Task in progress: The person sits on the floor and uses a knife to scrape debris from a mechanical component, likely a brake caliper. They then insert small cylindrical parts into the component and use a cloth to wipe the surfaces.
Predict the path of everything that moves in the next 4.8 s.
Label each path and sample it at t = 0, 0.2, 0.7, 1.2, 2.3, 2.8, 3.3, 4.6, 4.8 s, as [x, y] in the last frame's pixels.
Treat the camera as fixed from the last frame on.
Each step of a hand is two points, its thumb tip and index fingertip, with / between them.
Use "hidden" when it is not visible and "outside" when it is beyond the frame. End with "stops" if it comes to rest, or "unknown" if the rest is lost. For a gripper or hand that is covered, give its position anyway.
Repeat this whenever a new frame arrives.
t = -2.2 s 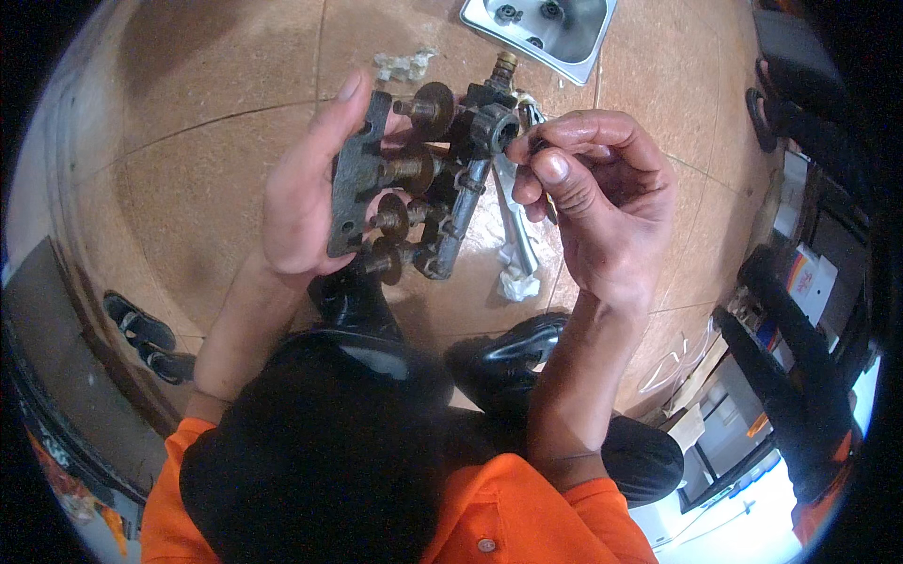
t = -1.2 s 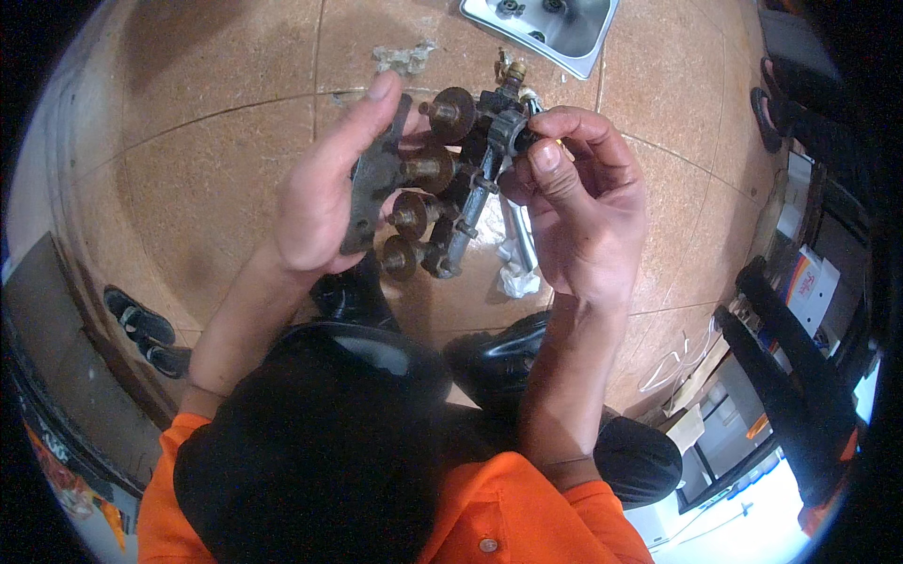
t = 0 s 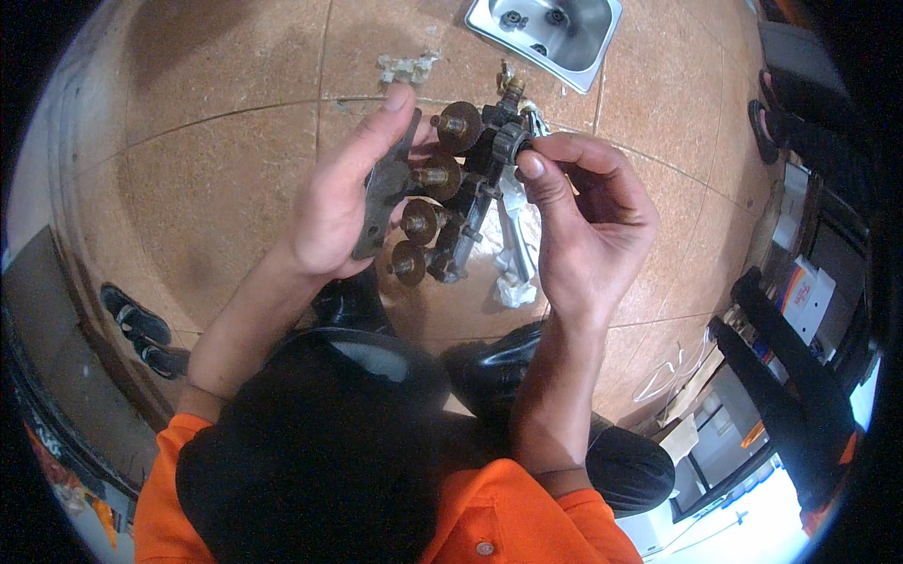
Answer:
metal valve manifold with bracket: [446, 188] [444, 186] [447, 192] [446, 190] [406, 200] [414, 204] [422, 211] [433, 220] [432, 218]
large steel knife: [515, 233] [515, 233] [515, 233] [515, 233] [614, 262] [609, 276] [600, 281] [607, 298] [611, 291]
small dark screw: [525, 144] [524, 144] [523, 154] hidden [477, 161] [493, 173] [497, 191] hidden hidden
left hand: [376, 92]/[456, 135] [373, 86]/[458, 132] [382, 97]/[465, 146] [378, 91]/[467, 140] [341, 113]/[404, 143] [355, 111]/[425, 145] [364, 125]/[445, 142] [391, 140]/[458, 163] [385, 140]/[453, 159]
right hand: [523, 163]/[537, 147] [527, 161]/[539, 151] [525, 169]/[536, 160] [524, 163]/[536, 162] [673, 378]/[681, 334] [673, 394]/[681, 347] [669, 397]/[679, 350] [672, 394]/[683, 376] [682, 395]/[694, 376]

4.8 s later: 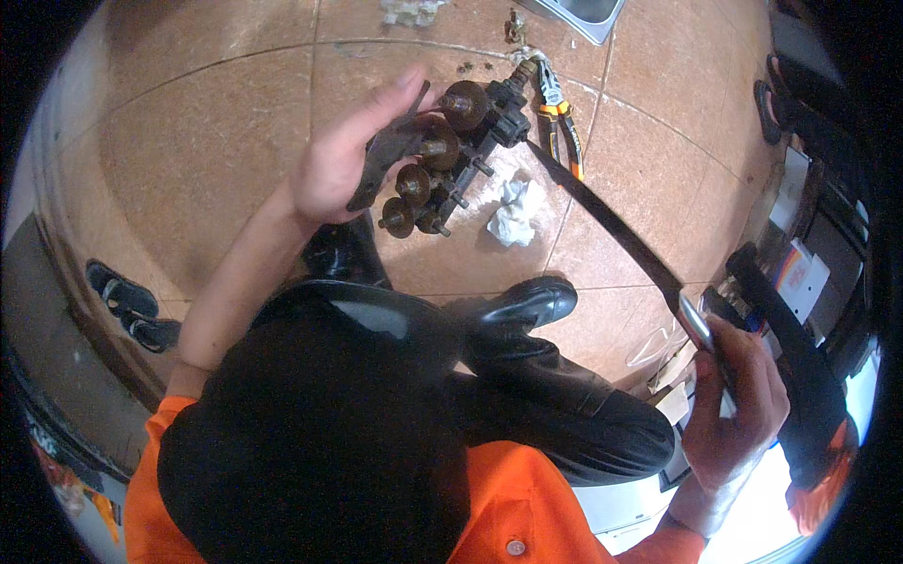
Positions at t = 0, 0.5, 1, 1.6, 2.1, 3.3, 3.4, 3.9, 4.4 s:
large steel knife: [632, 243] [650, 232] [645, 239] [647, 225] [658, 233] [654, 212] [653, 221] [639, 223] [633, 243]
left hand: [397, 69]/[468, 95] [396, 67]/[463, 99] [399, 64]/[467, 101] [396, 59]/[474, 106] [406, 58]/[485, 105] [406, 61]/[479, 111] [403, 62]/[482, 111] [428, 71]/[497, 79] [416, 76]/[494, 55]
right hand: [704, 354]/[717, 336] [731, 345]/[749, 305] [711, 357]/[743, 316] [735, 329]/[755, 296] [731, 340]/[756, 304] [749, 332]/[758, 283] [728, 344]/[742, 288] [711, 328]/[714, 274] [703, 343]/[674, 323]

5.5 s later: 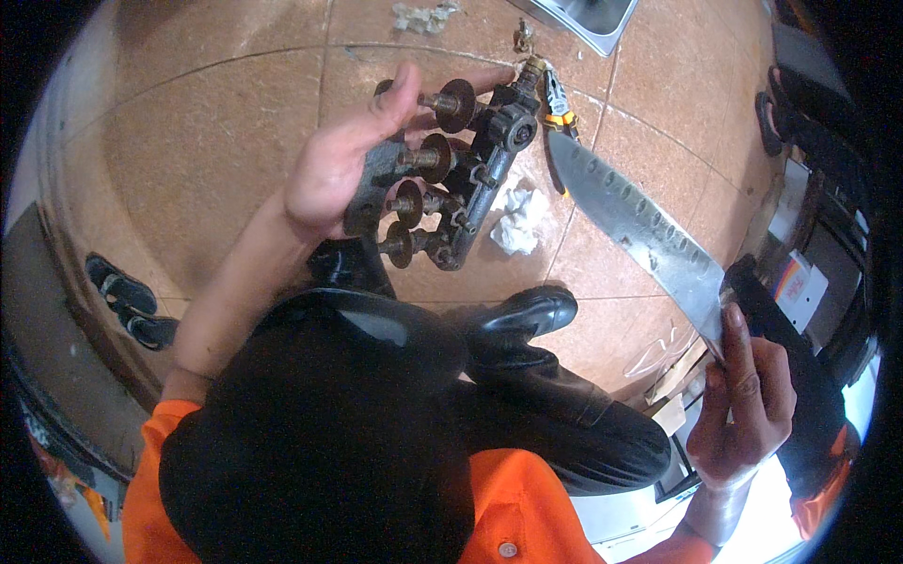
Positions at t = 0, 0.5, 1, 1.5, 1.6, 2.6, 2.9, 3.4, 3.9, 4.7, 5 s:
metal valve manifold with bracket: [444, 172] [449, 179] [452, 178] [450, 176] [450, 177] [441, 202] [445, 199] [442, 196] [445, 197] [407, 115] [398, 118]
large steel knife: [655, 247] [643, 258] [642, 259] [642, 255] [642, 257] [608, 281] [610, 282] [609, 281] [610, 278] [501, 119] [489, 113]
left hand: [401, 56]/[501, 87] [416, 72]/[501, 103] [426, 78]/[502, 114] [415, 69]/[494, 113] [415, 67]/[498, 112] [437, 115]/[497, 136] [445, 106]/[506, 134] [443, 107]/[504, 129] [447, 113]/[505, 130] [338, 11]/[465, 38] [337, 40]/[430, 53]
right hand: [726, 365]/[731, 305] [722, 368]/[725, 307] [714, 373]/[719, 308] [719, 364]/[718, 303] [716, 366]/[717, 303] [662, 383]/[669, 324] [665, 384]/[670, 327] [663, 382]/[670, 324] [666, 376]/[669, 323] [521, 166]/[528, 147] [512, 158]/[516, 137]

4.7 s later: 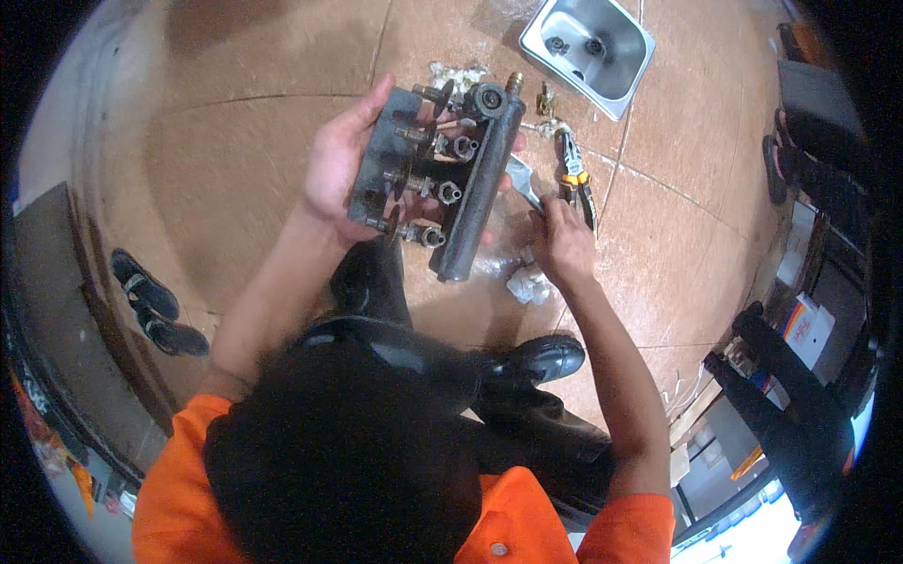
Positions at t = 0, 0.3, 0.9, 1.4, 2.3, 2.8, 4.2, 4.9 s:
metal valve manifold with bracket: [440, 175] [431, 175] [399, 168] [386, 153] [472, 161] [502, 176] [550, 189] [561, 194]
large steel knife: [521, 178] [510, 172] [502, 155] [502, 155] [502, 155] [502, 155] hidden hidden
black round valve knob: [557, 45] [557, 45] [557, 45] [585, 27] [836, 253] [834, 277] [757, 248] [664, 180]
left hand: [387, 75]/[493, 107] [382, 99]/[461, 116] [361, 100]/[459, 121] [334, 79]/[436, 86] [399, 38]/[531, 89] [441, 48]/[576, 108] [426, 52]/[560, 75] [442, 42]/[575, 58]
right hand: [537, 221]/[544, 203] [529, 213]/[534, 193] [584, 55]/[577, 39] [578, 41]/[582, 25] [668, 190]/[704, 89] [712, 199]/[716, 116] [674, 210]/[691, 131] [648, 199]/[668, 131]

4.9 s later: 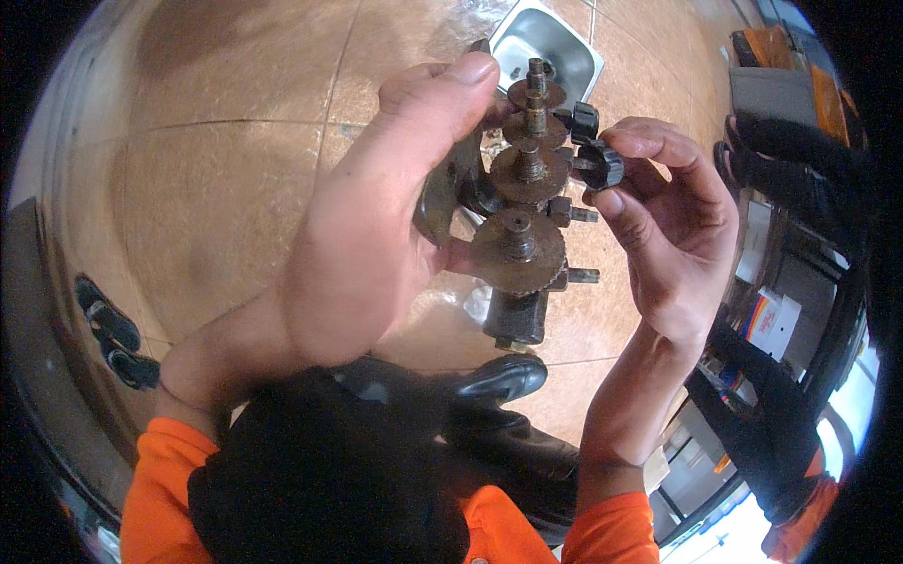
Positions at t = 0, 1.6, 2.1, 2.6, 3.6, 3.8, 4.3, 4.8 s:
metal valve manifold with bracket: [508, 197] [505, 185] [462, 184] [432, 180] [445, 180] [450, 192] [441, 185] [448, 191]
black round valve knob: [598, 165] [582, 156] [553, 174] [483, 159] [516, 174] [492, 190] [477, 183] [495, 190]
left hand: [398, 59]/[520, 71] [446, 56]/[520, 69] [358, 108]/[480, 108] [351, 97]/[454, 107] [393, 95]/[477, 119] [372, 107]/[445, 110] [391, 81]/[490, 116] [370, 98]/[463, 110]
right hand: [596, 204]/[613, 139] [566, 175]/[595, 133] [522, 192]/[579, 152] [529, 213]/[576, 138] [489, 194]/[548, 144] [481, 253]/[599, 121] [619, 234]/[685, 170] [491, 247]/[586, 169]

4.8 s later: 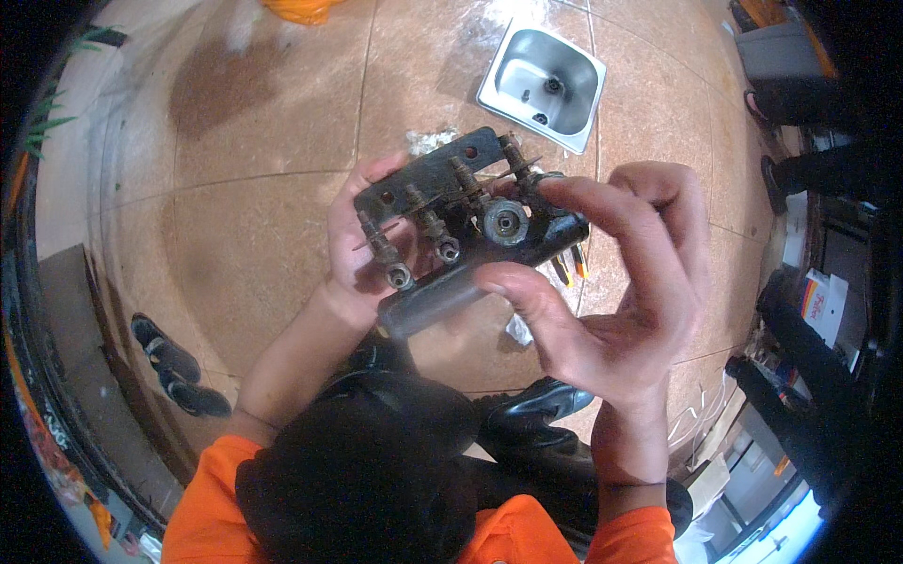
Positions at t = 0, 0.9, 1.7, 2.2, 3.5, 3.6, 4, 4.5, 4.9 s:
metal valve manifold with bracket: [459, 228] [464, 232] [478, 235] [471, 237] [478, 242] [481, 242] [472, 233] [468, 230] [464, 227]
black round valve knob: [504, 221] [581, 214] [677, 187] [650, 193] [631, 184] [621, 184] [570, 207] [529, 222] [519, 222]
left hand: [377, 154]/[460, 151] [395, 140]/[503, 147] [389, 136]/[492, 149] [400, 134]/[515, 149] [396, 128]/[525, 149] [396, 128]/[523, 150] [402, 125]/[511, 138] [401, 130]/[479, 144] [361, 148]/[439, 137]
right hand: [482, 280]/[561, 195] [546, 261]/[595, 177] [703, 240]/[650, 105] [676, 229]/[645, 119] [640, 228]/[641, 135] [618, 228]/[638, 137] [583, 242]/[607, 161] [560, 250]/[547, 193] [511, 252]/[530, 152]

